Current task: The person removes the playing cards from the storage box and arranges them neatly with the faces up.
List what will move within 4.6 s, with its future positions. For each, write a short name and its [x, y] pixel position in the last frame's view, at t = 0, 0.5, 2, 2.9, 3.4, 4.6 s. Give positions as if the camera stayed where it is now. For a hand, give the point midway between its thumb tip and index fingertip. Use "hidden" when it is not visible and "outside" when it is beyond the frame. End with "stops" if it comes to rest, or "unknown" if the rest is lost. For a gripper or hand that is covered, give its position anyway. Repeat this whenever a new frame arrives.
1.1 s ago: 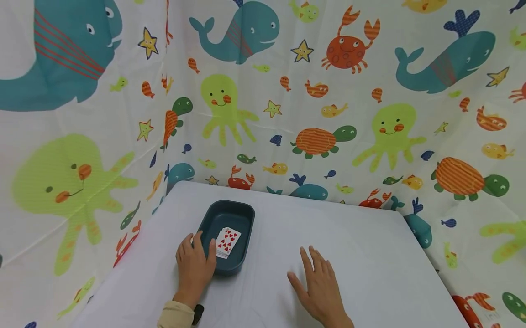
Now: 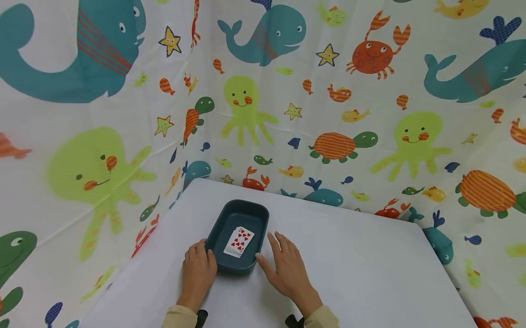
ten of hearts playing card: [240, 241] [240, 241] [236, 243] [236, 239] [245, 233] [283, 261]
right hand: [258, 246] [234, 237] [231, 246] [230, 241] [239, 237] [278, 265]

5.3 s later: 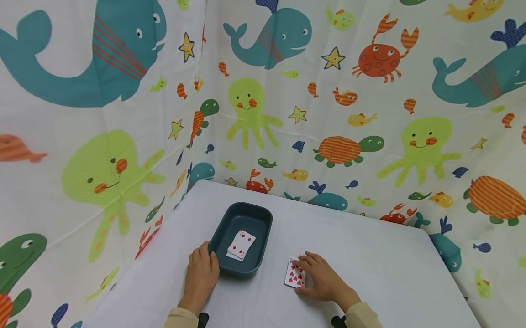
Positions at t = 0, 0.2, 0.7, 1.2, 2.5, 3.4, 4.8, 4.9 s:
right hand: [289, 278] [290, 279] [290, 279] [283, 265] [240, 241] [233, 246] [236, 252] [236, 252]

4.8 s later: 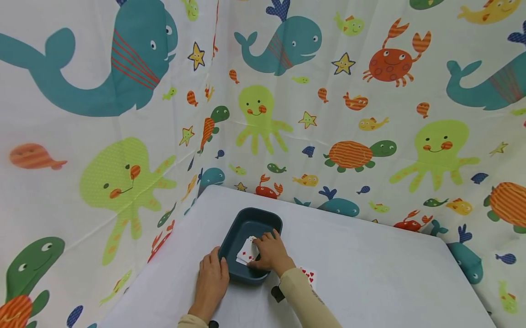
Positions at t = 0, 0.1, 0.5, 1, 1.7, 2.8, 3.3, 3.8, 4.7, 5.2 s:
four of diamonds playing card: [248, 250] [248, 249] [249, 248] [251, 242] [290, 247] [335, 290] [338, 294] [336, 296] [333, 292] [333, 292]
right hand: [246, 255] [246, 255] [245, 253] [248, 247] [287, 253] [332, 297] [334, 301] [332, 302] [321, 283] [291, 261]

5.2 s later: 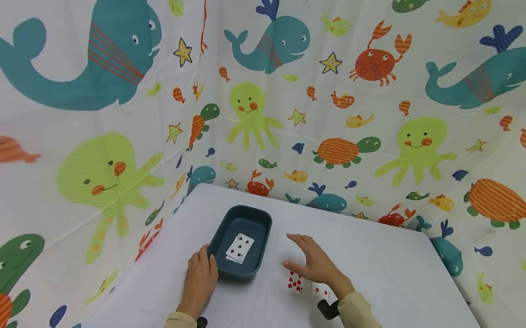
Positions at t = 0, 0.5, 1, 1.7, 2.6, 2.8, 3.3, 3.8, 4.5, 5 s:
five of spades playing card: [240, 247] [240, 247] [239, 247] [238, 247] [236, 240] [236, 239] [240, 232] [259, 233] [298, 246] [326, 262]
right hand: [280, 251] [248, 244] [233, 243] [232, 247] [233, 244] [232, 243] [236, 235] [255, 238] [295, 251] [323, 268]

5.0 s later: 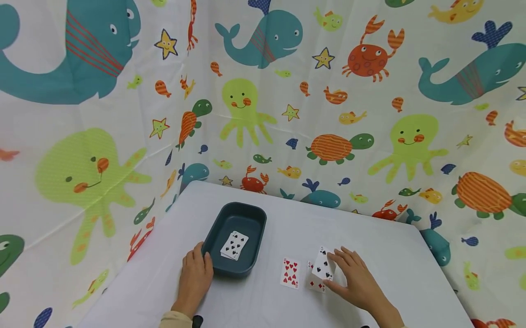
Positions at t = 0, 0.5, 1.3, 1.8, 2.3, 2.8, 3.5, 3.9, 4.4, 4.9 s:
five of spades playing card: [324, 264] [342, 280] stops
right hand: [321, 271] [339, 287] [341, 290] [341, 288] [340, 283] [325, 268] [283, 250] [266, 243] [240, 239] [229, 242]

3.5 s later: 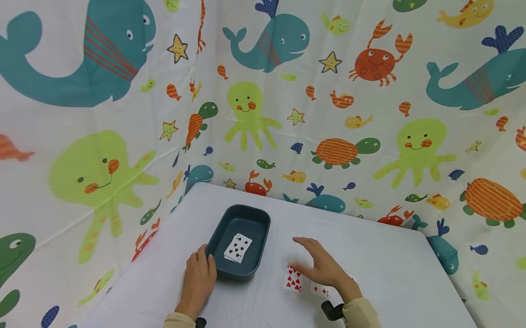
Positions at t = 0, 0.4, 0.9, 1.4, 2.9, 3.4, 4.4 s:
eight of spades playing card: [238, 247] [238, 247] [238, 247] [238, 247] [236, 246] [234, 244] [261, 237]
right hand: [287, 253] [270, 246] [244, 241] [233, 244] [233, 252] [231, 249] [257, 242]

